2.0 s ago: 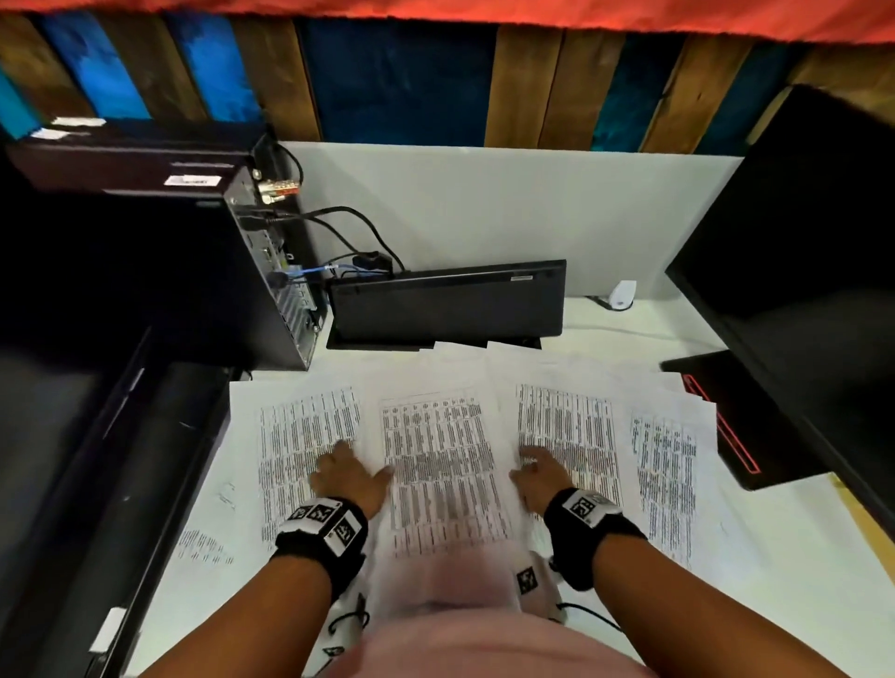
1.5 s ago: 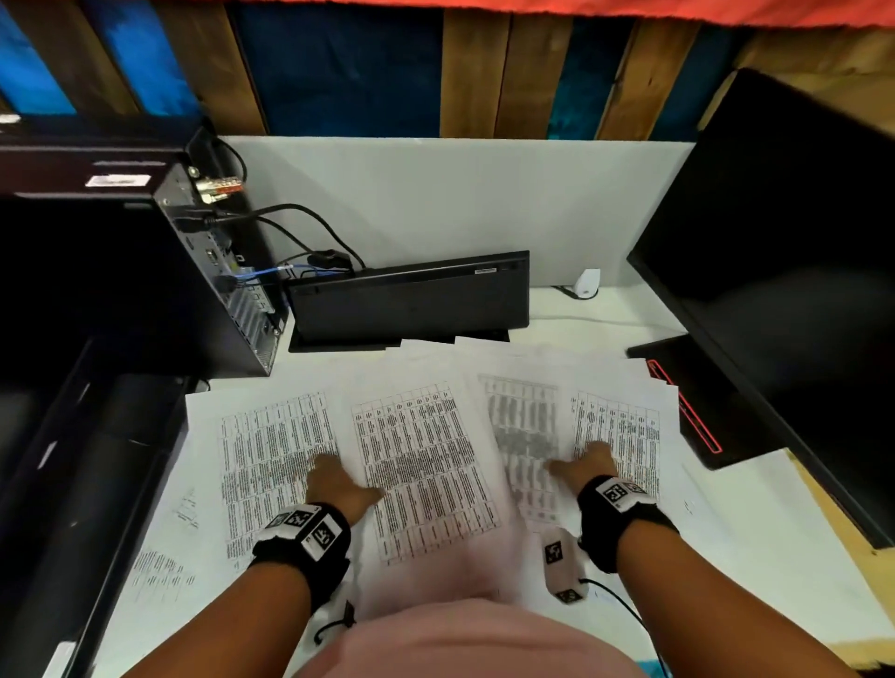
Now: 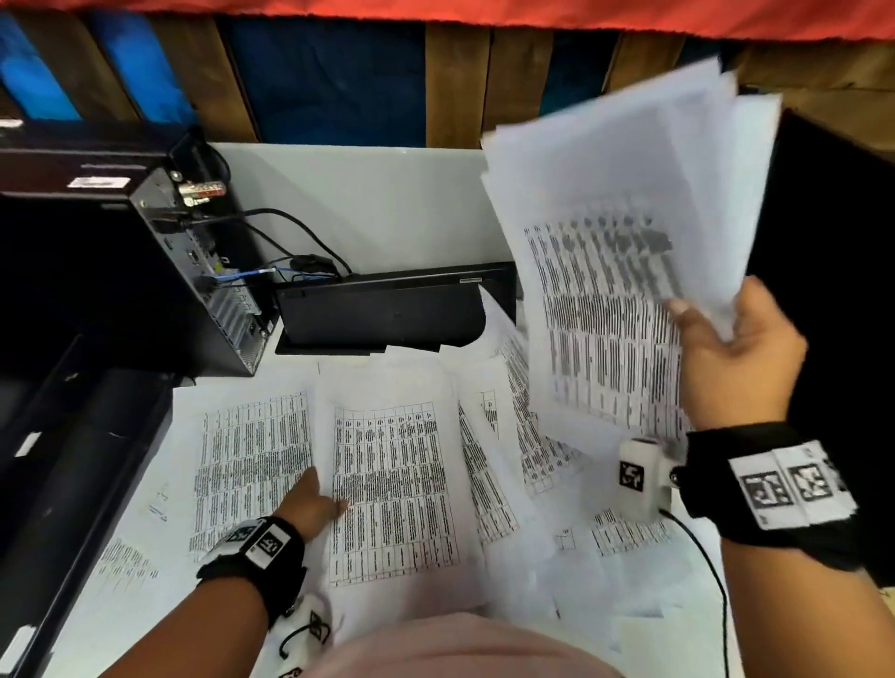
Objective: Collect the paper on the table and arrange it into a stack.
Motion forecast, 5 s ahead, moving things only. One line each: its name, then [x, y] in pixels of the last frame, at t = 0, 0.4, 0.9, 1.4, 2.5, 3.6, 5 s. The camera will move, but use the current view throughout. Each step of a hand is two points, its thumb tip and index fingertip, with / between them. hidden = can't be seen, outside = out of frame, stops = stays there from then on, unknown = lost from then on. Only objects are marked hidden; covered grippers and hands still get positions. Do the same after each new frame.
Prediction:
stack of printed white paper sheets: [396, 492] [428, 471] [392, 498] [425, 490] [426, 493] [389, 499] [417, 491]
left hand: [344, 508]/[326, 483] [339, 458]/[326, 462] [346, 502]/[311, 472] [341, 463]/[328, 450] [281, 512]/[214, 482] [300, 488]/[288, 486] [262, 500]/[161, 514]
right hand: [672, 296]/[681, 281] [492, 429]/[506, 411] [515, 446]/[546, 437] [467, 486]/[490, 463] [511, 472]/[528, 462] [484, 481]/[490, 470] [465, 502]/[484, 485]

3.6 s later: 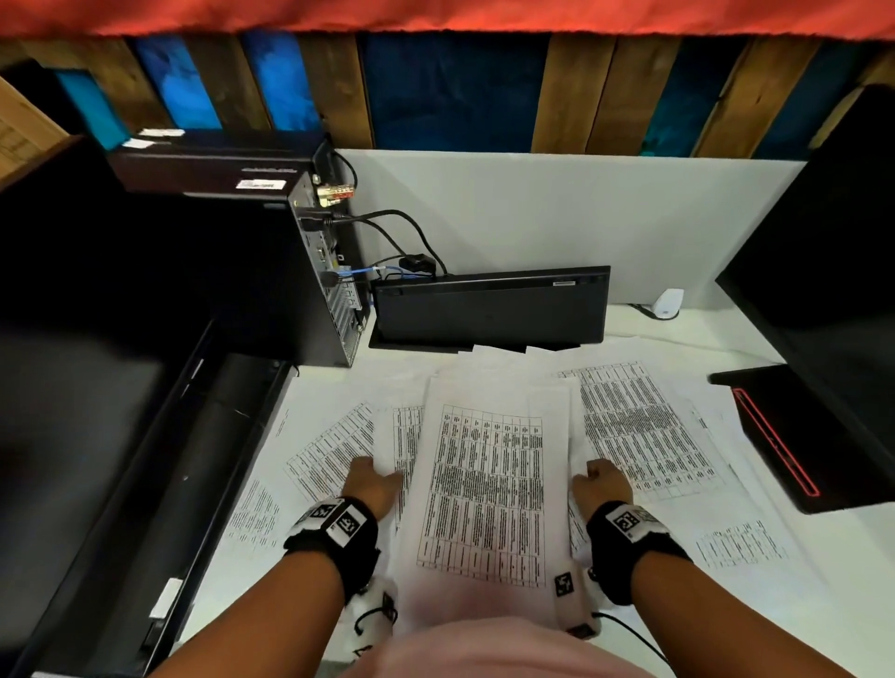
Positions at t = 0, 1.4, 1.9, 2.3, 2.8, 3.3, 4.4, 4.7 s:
stack of printed white paper sheets: [485, 492] [507, 487] [508, 488] [507, 488] [511, 491] [490, 487] [519, 489] [519, 492]
left hand: [402, 474]/[388, 473] [372, 483]/[279, 489] [392, 484]/[351, 467] [395, 473]/[358, 483] [314, 350]/[283, 382] [410, 469]/[385, 466] [358, 474]/[297, 450] [341, 478]/[261, 464]
right hand: [582, 482]/[584, 472] [559, 501]/[575, 487] [561, 499]/[576, 483] [558, 499]/[575, 485] [556, 500]/[576, 486] [561, 496]/[582, 479] [581, 495]/[586, 485] [584, 497]/[594, 480]

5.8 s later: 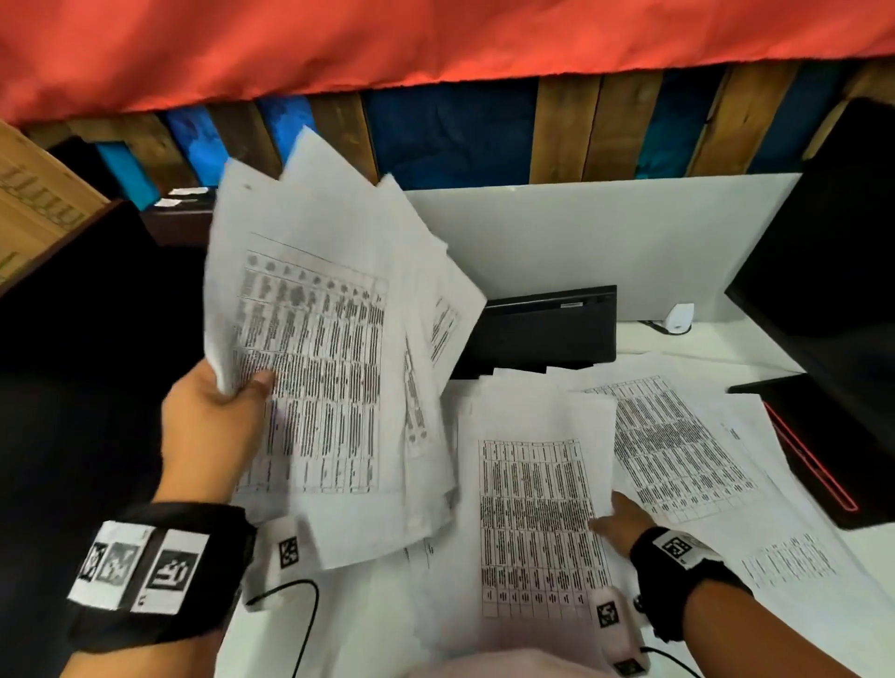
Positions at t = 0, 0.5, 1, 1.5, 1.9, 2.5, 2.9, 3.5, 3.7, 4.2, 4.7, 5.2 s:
stack of printed white paper sheets: [536, 520] [507, 527] [515, 529] [519, 527] [499, 522] [491, 526] [486, 521] [486, 522] [486, 523] [486, 509] [465, 497] [463, 495]
left hand: [271, 368]/[258, 399] [438, 522]/[423, 499] [478, 513]/[453, 500] [419, 481]/[396, 484] [407, 449]/[398, 470] [432, 472]/[409, 492] [440, 507]/[422, 493] [423, 477]/[410, 486] [385, 480]/[388, 499] [382, 483]/[379, 488] [423, 469]/[374, 466] [407, 491]/[378, 474]
right hand: [590, 522]/[604, 503] [606, 491]/[613, 496] [569, 481]/[601, 448] [594, 482]/[636, 459] [566, 481]/[579, 444] [551, 487]/[548, 453] [700, 485]/[799, 475] [723, 376]/[723, 354] [627, 446]/[626, 430] [543, 501]/[572, 460] [566, 471]/[635, 468] [628, 364]/[638, 366]

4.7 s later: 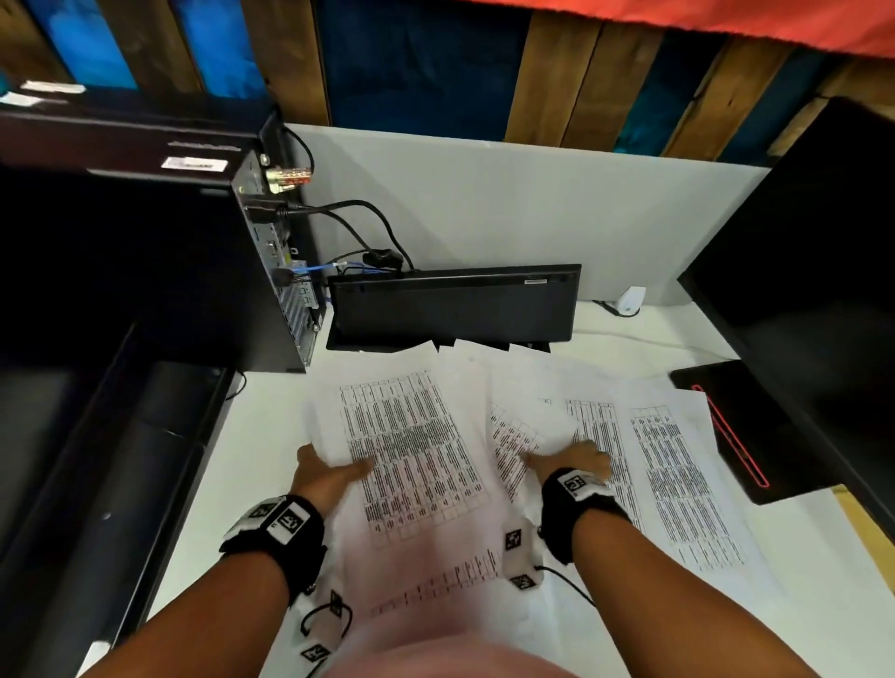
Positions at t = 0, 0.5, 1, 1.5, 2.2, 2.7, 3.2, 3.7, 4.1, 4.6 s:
stack of printed white paper sheets: [417, 482] [414, 479] [441, 482] [409, 498] [410, 489] [406, 488] [407, 489] [435, 493] [412, 483] [408, 477]
left hand: [373, 455]/[315, 449] [353, 477]/[319, 457] [344, 444]/[318, 454] [359, 490]/[316, 455] [346, 483]/[319, 466] [344, 484]/[317, 469] [346, 483]/[326, 471] [346, 471]/[323, 467] [359, 480]/[324, 465] [347, 485]/[321, 466]
right hand: [522, 455]/[587, 451] [603, 355]/[611, 356] [525, 354]/[535, 346] [514, 445]/[530, 440] [576, 489]/[662, 470] [672, 491]/[735, 486] [732, 367]/[743, 357] [539, 389]/[553, 369] [498, 450]/[522, 439] [589, 441]/[611, 445]

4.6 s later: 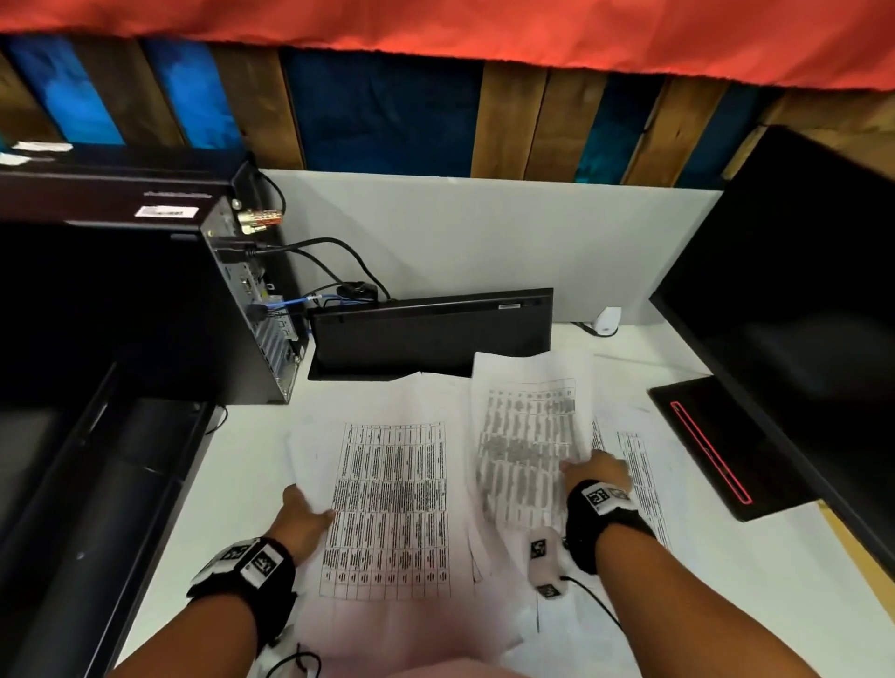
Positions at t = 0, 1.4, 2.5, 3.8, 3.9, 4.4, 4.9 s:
stack of printed white paper sheets: [389, 506] [432, 501] [418, 502] [459, 486] [457, 493] [418, 489] [426, 491]
left hand: [327, 516]/[301, 497] [326, 497]/[307, 495] [354, 508]/[326, 484] [337, 459]/[313, 464] [335, 451]/[303, 460] [330, 469]/[306, 482] [379, 485]/[338, 493]
right hand: [566, 463]/[590, 466] [520, 417]/[534, 393] [563, 484]/[594, 481] [537, 440]/[553, 429] [524, 469]/[550, 454] [477, 480]/[511, 449] [558, 483]/[644, 493]

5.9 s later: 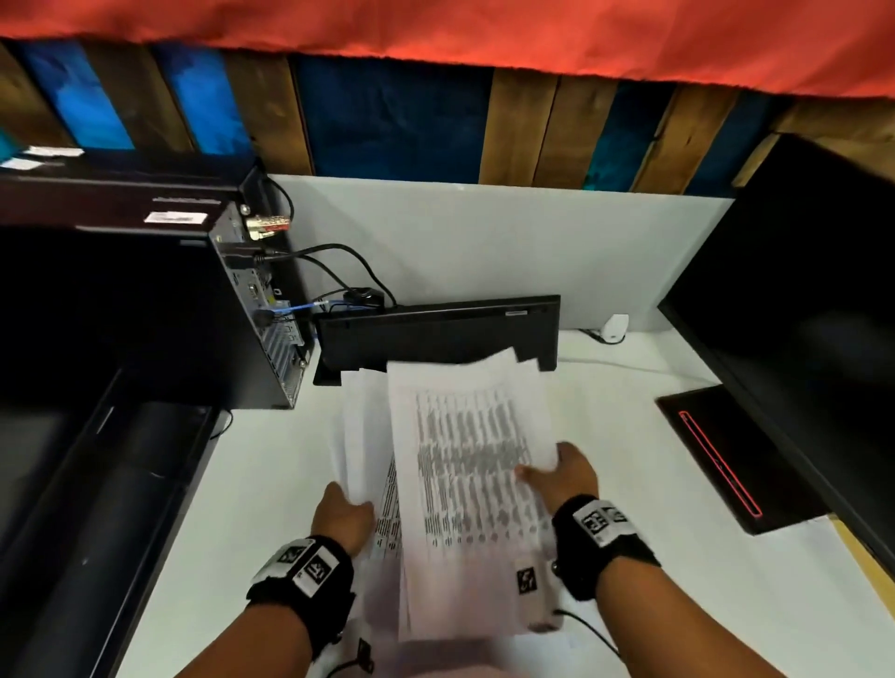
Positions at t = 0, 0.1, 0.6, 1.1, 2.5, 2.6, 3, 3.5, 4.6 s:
stack of printed white paper sheets: [450, 496] [448, 507] [470, 513] [434, 510] [443, 501] [439, 507] [427, 514] [426, 517] [452, 384]
left hand: [368, 504]/[350, 500] [383, 483]/[347, 487] [417, 541]/[403, 514] [378, 528]/[359, 518] [364, 486]/[326, 488] [356, 470]/[323, 483] [379, 523]/[338, 496] [373, 527]/[332, 500] [399, 437]/[382, 385]
right hand: [513, 465]/[546, 454] [500, 494]/[569, 471] [510, 512]/[573, 494] [531, 482]/[539, 470] [536, 423]/[533, 402] [511, 452]/[516, 428] [532, 487]/[577, 488] [595, 361]/[602, 348] [525, 427]/[538, 402]

